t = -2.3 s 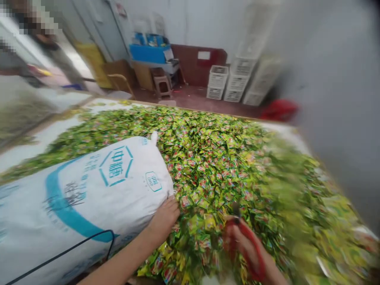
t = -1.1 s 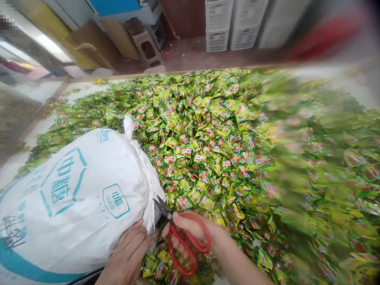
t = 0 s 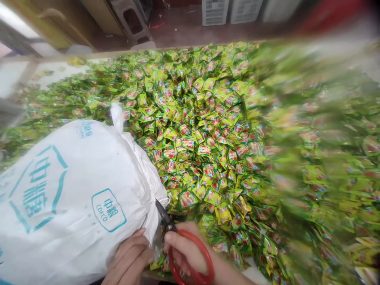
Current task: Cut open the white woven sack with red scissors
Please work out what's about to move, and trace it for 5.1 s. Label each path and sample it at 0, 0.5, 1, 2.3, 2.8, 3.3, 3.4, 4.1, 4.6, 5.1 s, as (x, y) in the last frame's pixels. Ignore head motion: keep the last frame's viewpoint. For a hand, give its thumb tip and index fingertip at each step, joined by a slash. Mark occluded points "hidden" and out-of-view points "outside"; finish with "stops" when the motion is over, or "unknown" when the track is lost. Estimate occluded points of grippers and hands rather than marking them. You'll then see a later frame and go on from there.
red-handled scissors: (177, 241) (164, 243) (177, 243) (199, 214) (265, 263) (250, 252) (224, 218) (141, 149) (143, 146) (142, 137)
white woven sack: (74, 202) hidden hidden (74, 201) (74, 201) (74, 201) (74, 201) (96, 174) (106, 168) (101, 168)
right hand: (168, 233)/(167, 252) (156, 243)/(157, 231) (175, 237)/(167, 254) (182, 215)/(191, 202) (251, 246)/(256, 236) (237, 245)/(229, 216) (205, 214)/(206, 189) (123, 147)/(138, 152) (125, 147)/(140, 152) (126, 130)/(137, 147)

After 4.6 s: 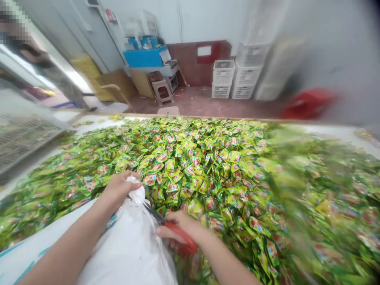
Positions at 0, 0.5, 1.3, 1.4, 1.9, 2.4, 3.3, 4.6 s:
red-handled scissors: (172, 230) (174, 219) (167, 225) (167, 224) (186, 221) (175, 222) (165, 228) (180, 222)
white woven sack: (107, 245) (103, 244) (95, 243) (94, 244) (95, 249) (96, 249) (87, 257) (104, 242)
right hand: (154, 233)/(166, 237) (161, 211)/(166, 232) (152, 231)/(159, 227) (154, 225)/(159, 226) (171, 217)/(174, 221) (161, 214)/(166, 231) (156, 228)/(161, 226) (173, 216)/(171, 224)

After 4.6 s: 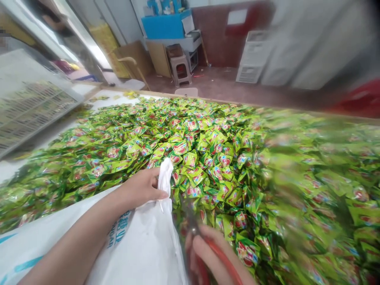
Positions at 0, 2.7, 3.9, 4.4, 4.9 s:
red-handled scissors: (203, 241) hidden (221, 268) outside outside
white woven sack: (110, 241) (97, 270) (120, 257) (120, 257) outside
left hand: (170, 194)/(167, 183) (176, 180)/(165, 186) (183, 137)/(176, 140) (160, 165)/(156, 163) (178, 267)/(184, 265)

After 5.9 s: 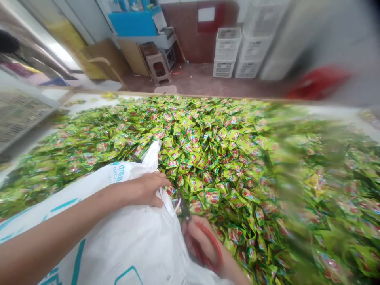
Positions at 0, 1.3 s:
red-handled scissors: (195, 230) (243, 243)
white woven sack: (107, 231) (98, 228)
left hand: (160, 204)/(171, 187) (186, 211)/(188, 208)
right hand: (190, 222)/(185, 236) (235, 226)/(224, 225)

